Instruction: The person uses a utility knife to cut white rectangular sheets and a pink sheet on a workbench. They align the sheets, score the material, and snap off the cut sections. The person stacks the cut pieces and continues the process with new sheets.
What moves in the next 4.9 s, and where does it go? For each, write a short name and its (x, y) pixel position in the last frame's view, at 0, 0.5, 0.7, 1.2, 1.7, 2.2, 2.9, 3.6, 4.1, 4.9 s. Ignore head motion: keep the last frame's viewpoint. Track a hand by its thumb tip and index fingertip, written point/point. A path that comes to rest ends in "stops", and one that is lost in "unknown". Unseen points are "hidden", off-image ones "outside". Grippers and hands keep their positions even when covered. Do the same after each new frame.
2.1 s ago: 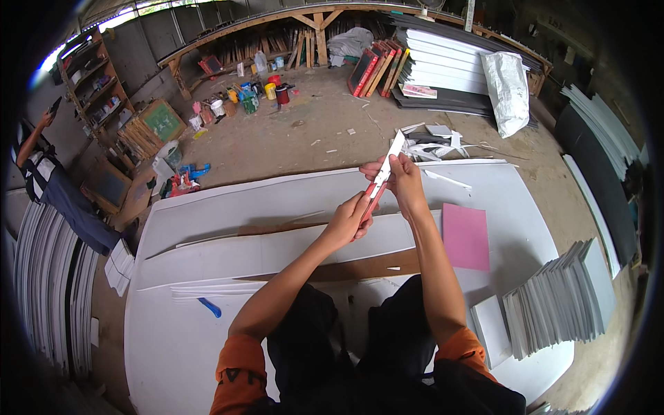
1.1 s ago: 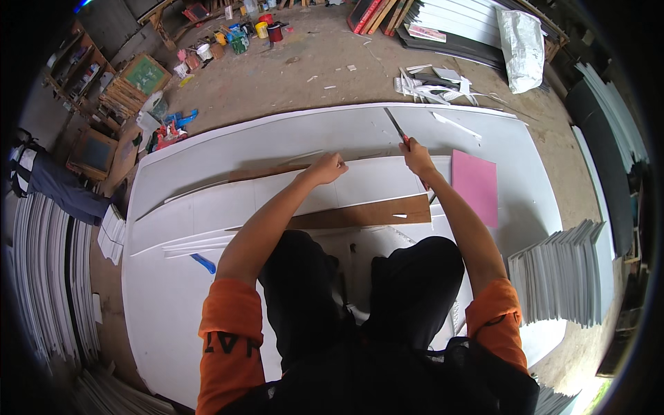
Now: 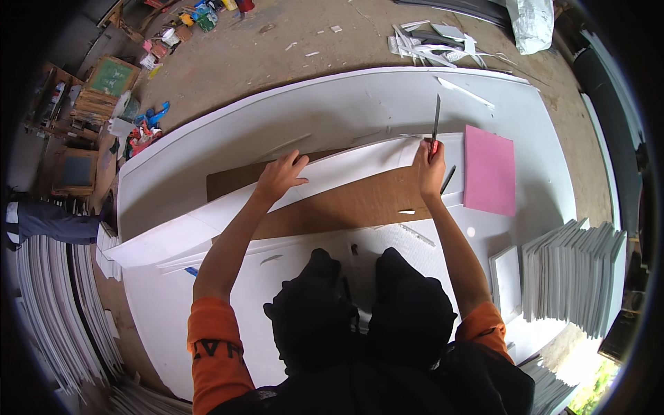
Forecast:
red utility knife: (434, 143) (405, 133) (404, 134) (417, 158) (402, 170) (401, 167) (391, 151) (395, 163) (393, 157) (389, 157)
long white foam board strip: (265, 195) (261, 205) (277, 203) (286, 191) (294, 197) (292, 197) (289, 191) (283, 196) (276, 194) (272, 193)
left hand: (305, 183)/(301, 163) (326, 179)/(325, 160) (381, 155)/(377, 145) (375, 144)/(369, 136) (377, 142)/(370, 133) (376, 143)/(369, 136) (378, 150)/(374, 141) (381, 149)/(376, 138) (378, 146)/(373, 135) (379, 151)/(375, 142)
right hand: (422, 143)/(426, 144) (392, 134)/(398, 141) (393, 134)/(399, 141) (418, 163)/(419, 167) (403, 173)/(406, 184) (398, 174)/(407, 182) (390, 154)/(395, 172) (394, 166)/(396, 185) (391, 165)/(400, 169) (387, 153)/(389, 170)

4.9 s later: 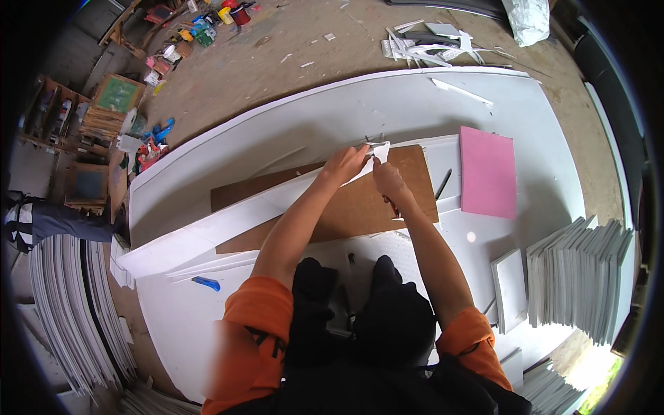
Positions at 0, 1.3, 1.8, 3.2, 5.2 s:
red utility knife: (378, 164) (374, 162) (376, 174) (373, 167) (376, 181)
right hand: (374, 161)/(379, 177) (373, 173)/(378, 173) (375, 179)/(382, 185) stops

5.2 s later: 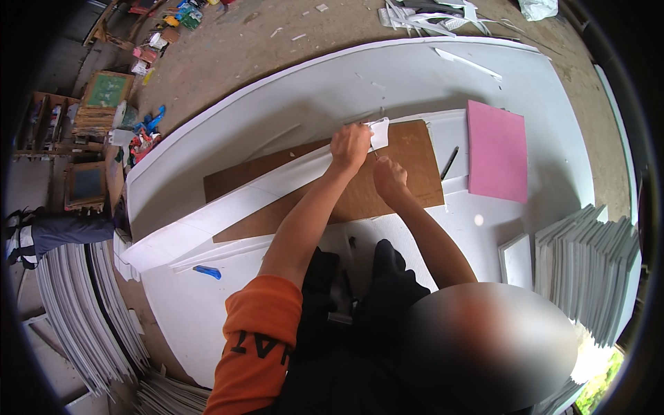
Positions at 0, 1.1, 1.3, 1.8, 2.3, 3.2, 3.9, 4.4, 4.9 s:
red utility knife: (378, 160) (385, 180) (392, 192) (405, 170) (390, 153) (354, 77) (338, 137) (335, 165) (332, 200)
long white foam board strip: (252, 195) (247, 196) (249, 190) (248, 202) (246, 202) (219, 199) (234, 212) (236, 206) (237, 206)
left hand: (373, 136)/(362, 136) (368, 128)/(359, 126) (368, 129)/(357, 121) (338, 158)/(331, 138) (331, 170)/(320, 148) (268, 152)/(265, 137) (307, 164)/(308, 154) (308, 161)/(305, 150) (309, 161)/(302, 157)
right hand: (378, 163)/(383, 169) (382, 182)/(389, 187) (390, 198)/(400, 201) (400, 175)/(410, 177) (377, 160)/(392, 153) (353, 88)/(357, 89) (326, 143)/(339, 142) (332, 166)/(340, 176) (330, 199)/(336, 207)

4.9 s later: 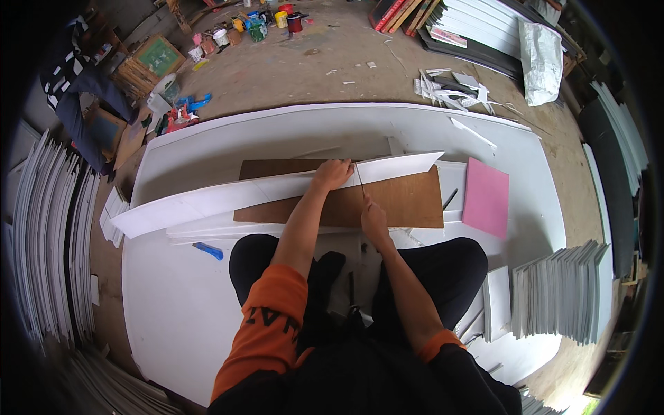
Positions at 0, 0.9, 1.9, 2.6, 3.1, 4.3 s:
red utility knife: (366, 199) (367, 195) (355, 178) (363, 184) (356, 175) (357, 177)
right hand: (368, 195)/(365, 209) (367, 191)/(366, 207) (354, 186)/(362, 184) (363, 190)/(366, 192) (356, 183)/(357, 185) (357, 188)/(360, 186)

